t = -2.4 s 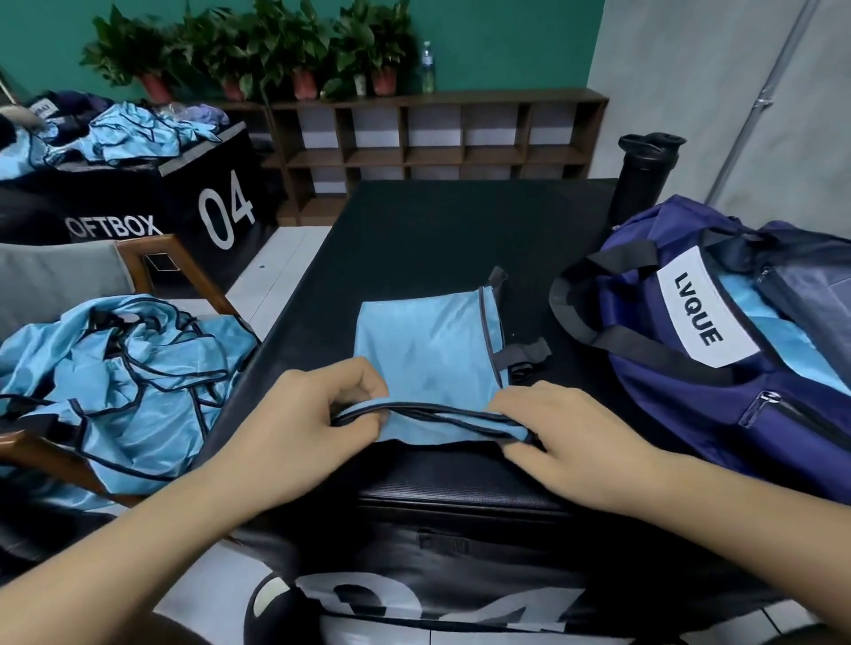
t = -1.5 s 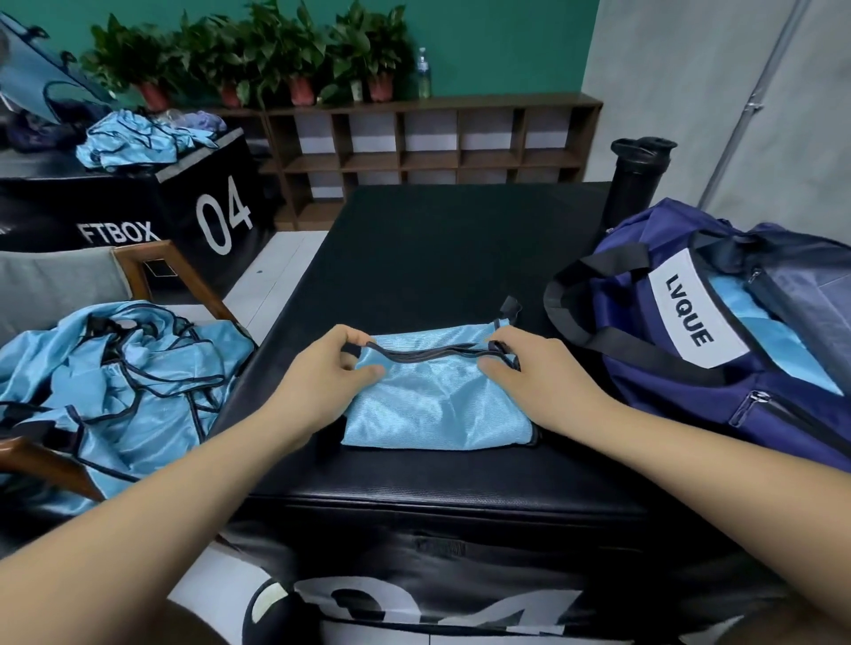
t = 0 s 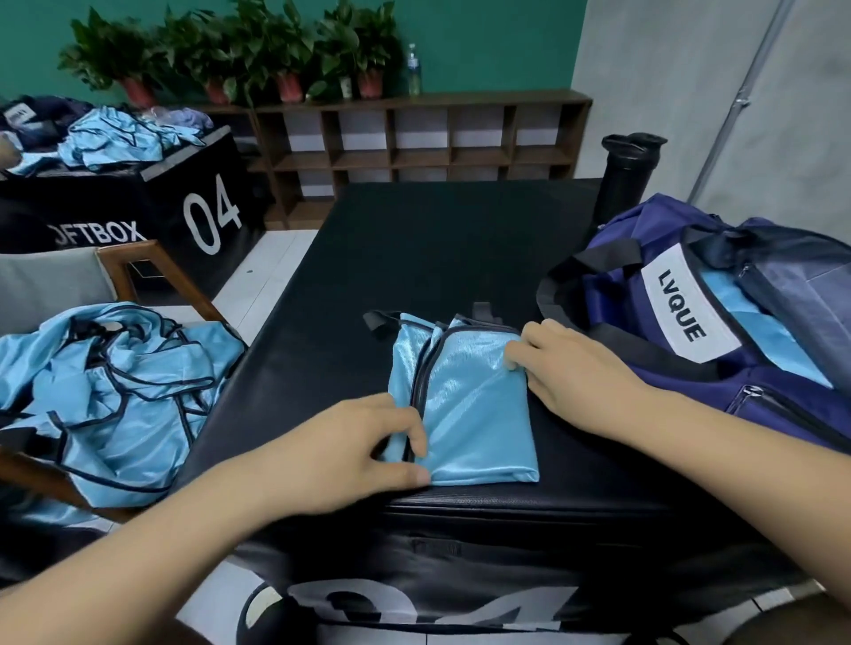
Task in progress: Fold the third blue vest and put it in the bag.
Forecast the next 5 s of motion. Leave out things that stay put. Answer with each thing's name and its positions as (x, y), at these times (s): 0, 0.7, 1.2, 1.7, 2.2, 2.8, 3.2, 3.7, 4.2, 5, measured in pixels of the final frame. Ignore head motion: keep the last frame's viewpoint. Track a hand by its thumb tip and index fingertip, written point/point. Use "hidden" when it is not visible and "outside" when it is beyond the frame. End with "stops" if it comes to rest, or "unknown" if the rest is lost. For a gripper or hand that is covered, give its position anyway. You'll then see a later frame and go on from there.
light blue vest with black trim: (465, 403) (461, 397) (469, 389) (466, 395) (468, 408) (465, 414) (465, 416) (475, 407) (718, 267) outside
purple duffel bag: (725, 332) (725, 332) (725, 332) (725, 332) (725, 332) (725, 332) (725, 332) (725, 332) (725, 332) outside
left hand: (429, 478)/(422, 455) (426, 472)/(423, 465) (437, 401)/(425, 405) (430, 380)/(422, 400) (408, 354)/(367, 391) (397, 368)/(368, 402) (398, 371)/(371, 402) (385, 333)/(368, 383) (492, 312)/(469, 342) (813, 363)/(769, 342)
right hand: (536, 370)/(516, 366) (536, 470)/(484, 438) (510, 434)/(507, 423) (507, 407)/(499, 379) (519, 356)/(556, 389) (481, 362)/(471, 340) (449, 411)/(445, 383) (463, 398)/(451, 387) (695, 263)/(668, 244) (829, 293)/(803, 275)

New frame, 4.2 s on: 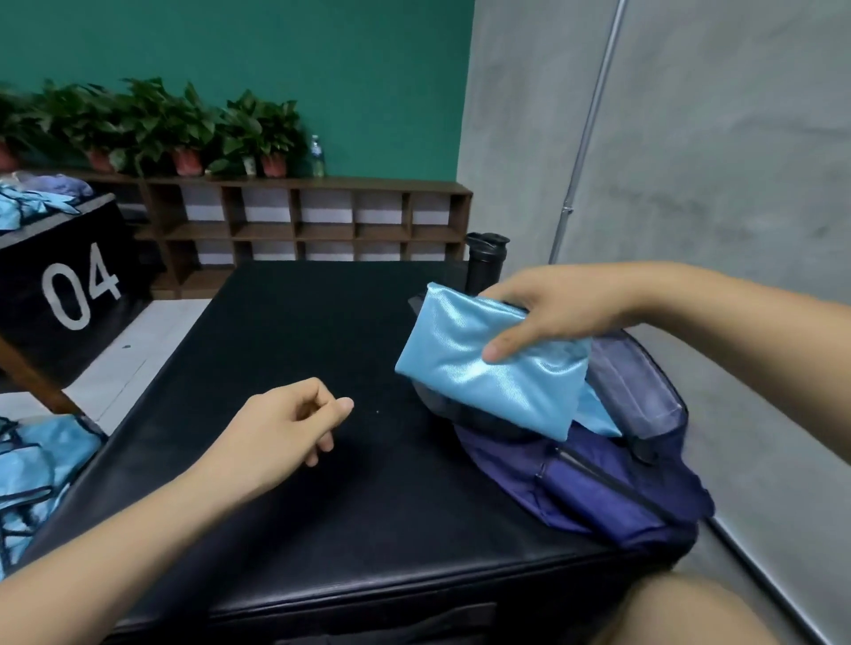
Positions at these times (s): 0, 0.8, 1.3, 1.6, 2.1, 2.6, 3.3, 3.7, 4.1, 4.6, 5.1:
light blue vest with black trim: (492, 364) (620, 367) (576, 408) (574, 428) (605, 423) (608, 439) (602, 444) (591, 439) (595, 424) hidden hidden
purple duffel bag: (578, 439) (596, 424) (616, 420) (613, 423) (582, 438) (587, 430) (586, 433) (584, 432) (495, 364) stops
left hand: (349, 399)/(330, 428) (599, 421)/(575, 404) (567, 432)/(549, 436) (563, 421)/(531, 434) (583, 420)/(594, 411) (595, 445)/(602, 458) (594, 420)/(623, 438) (555, 423)/(548, 436) (555, 346)/(553, 360) (312, 396)/(314, 414) (42, 492)/(45, 504)
right hand: (486, 358)/(472, 342) (606, 366)/(591, 352) (565, 408)/(553, 393) (571, 446)/(557, 439) (635, 373)/(667, 354) (637, 349)/(656, 367) (640, 359)/(652, 377) (629, 370)/(646, 381) (625, 344)/(620, 323) (419, 361)/(411, 350) (243, 454)/(234, 444)

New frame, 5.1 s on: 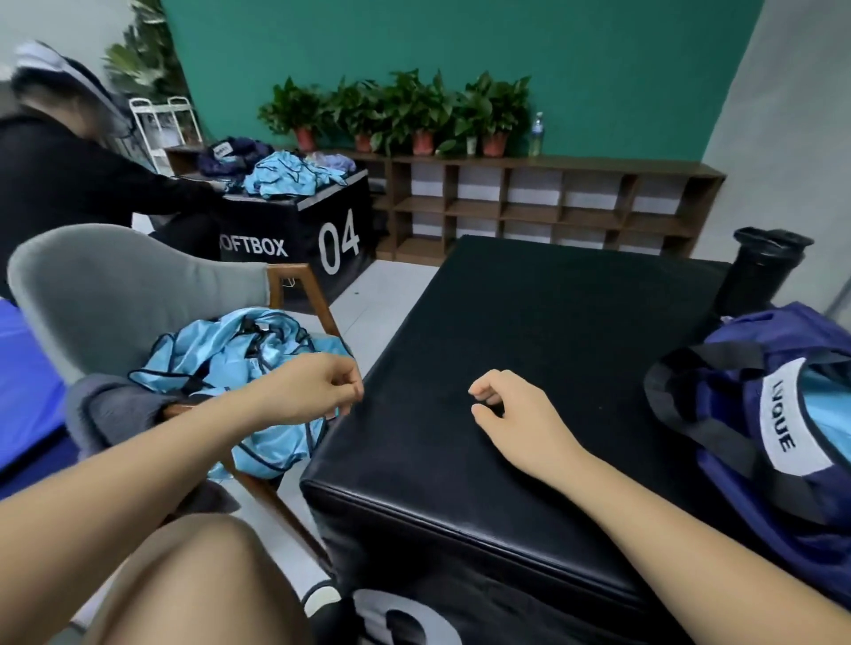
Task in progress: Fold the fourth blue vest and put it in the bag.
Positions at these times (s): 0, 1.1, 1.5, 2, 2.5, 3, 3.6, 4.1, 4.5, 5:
light blue vest with black trim: (259, 352) (260, 372) (248, 375) (242, 336) (298, 323) (343, 315) (429, 380) (473, 442) (562, 428) (595, 450)
left hand: (352, 391)/(353, 401) (180, 385)/(160, 374) (154, 322)/(141, 330) (152, 165)/(153, 178) outside outside outside unknown
right hand: (480, 409)/(473, 398) (461, 415)/(458, 416) (462, 415)/(459, 416) (444, 414)/(439, 404) (379, 387)/(408, 367) (496, 358)/(520, 384) outside/(803, 15) outside outside outside

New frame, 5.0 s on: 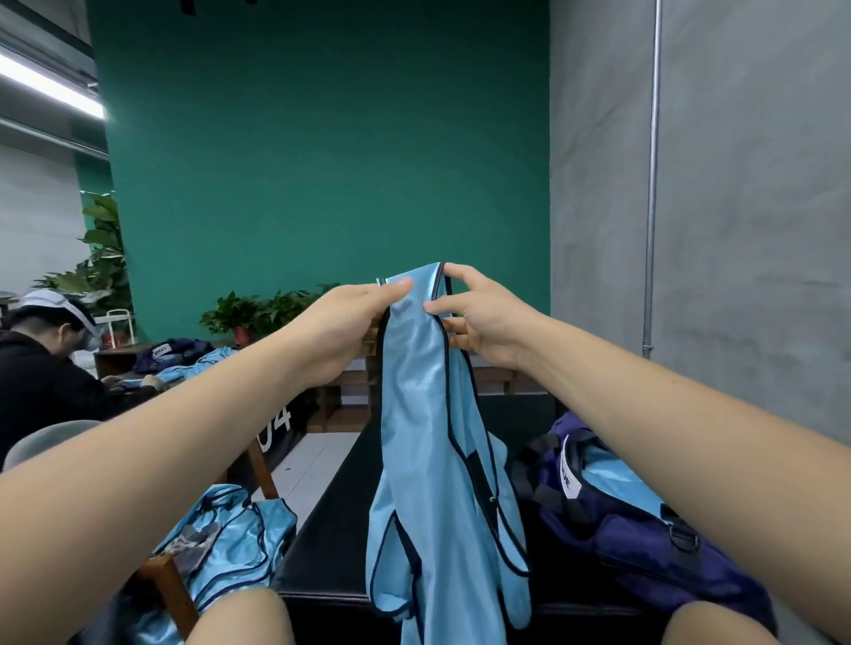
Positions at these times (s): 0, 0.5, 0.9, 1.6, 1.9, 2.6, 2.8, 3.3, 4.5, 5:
light blue vest with black trim: (439, 479) (410, 551) (380, 570) (391, 591) (418, 582) (419, 575) (400, 573) (401, 568) (427, 506) (424, 497)
left hand: (409, 284)/(419, 314) (376, 306)/(382, 319) (364, 323)/(372, 339) (375, 362)/(370, 374) (432, 416)/(404, 416) (414, 408)/(415, 407) (413, 408)/(412, 406) (403, 402)/(403, 408) (291, 329)/(297, 320) (271, 287)/(271, 309)
right hand: (425, 310)/(430, 270) (453, 442)/(449, 425) (464, 564)/(479, 586) (465, 493)/(481, 503) (445, 421)/(463, 430) (451, 448)/(462, 466) (438, 468)/(441, 472) (431, 432)/(435, 446) (544, 311)/(533, 319) (542, 302)/(536, 301)

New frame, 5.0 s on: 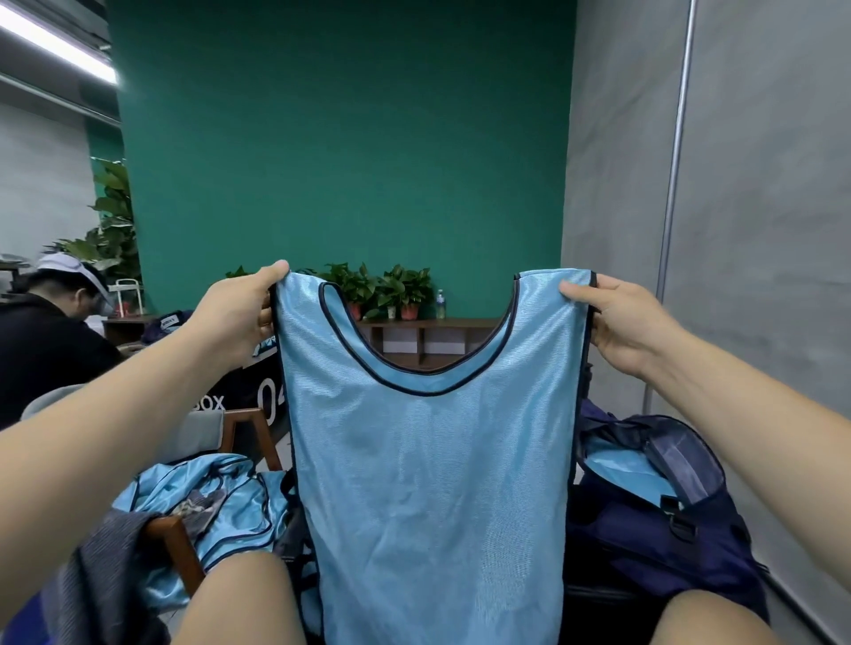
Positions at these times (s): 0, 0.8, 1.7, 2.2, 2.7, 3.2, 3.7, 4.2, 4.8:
light blue vest with black trim: (432, 472) (449, 472) (427, 442) (428, 469) (434, 509) (438, 511) (437, 508) (433, 498) (433, 502)
left hand: (290, 257)/(288, 280) (320, 264)/(321, 279) (329, 278)/(321, 297) (346, 343)/(340, 350) (362, 404)/(360, 406) (381, 407)/(380, 409) (377, 408)/(368, 408) (373, 427)/(367, 428) (360, 499)/(346, 498)
right hand: (561, 287)/(554, 285) (576, 275)/(588, 285) (531, 293)/(545, 303) (503, 336)/(512, 340) (503, 393)/(509, 394) (509, 399)/(513, 403) (498, 410)/(517, 402) (474, 415)/(478, 414) (494, 494)/(495, 495)

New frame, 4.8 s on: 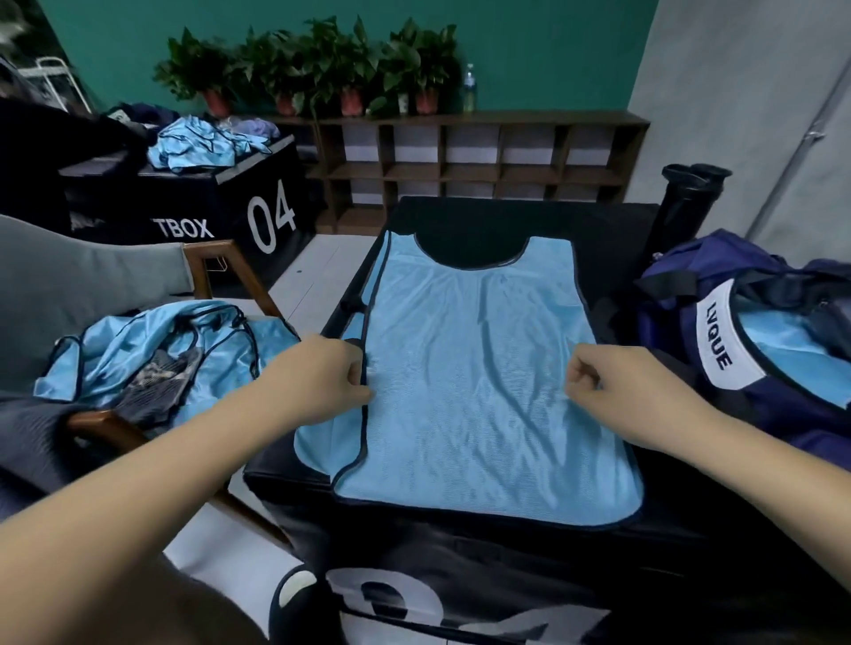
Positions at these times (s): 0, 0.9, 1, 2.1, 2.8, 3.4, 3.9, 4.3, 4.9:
light blue vest with black trim: (472, 379) (468, 371) (467, 368) (462, 365) (453, 355) (475, 370) (460, 371) stops
left hand: (368, 386)/(347, 386) (309, 368)/(297, 382) (301, 378)/(293, 389) (424, 386)/(416, 382) (558, 430)/(565, 429) (446, 380)/(450, 378) (352, 353)/(340, 336) (327, 349)/(317, 346) (407, 339)/(410, 316)
right hand: (575, 386)/(580, 391) (605, 397)/(627, 405) (601, 389)/(621, 403) (553, 384)/(558, 374) (573, 381)/(581, 377) (615, 464)/(606, 406) (605, 426)/(612, 421) (601, 434)/(603, 431) (566, 394)/(564, 370)

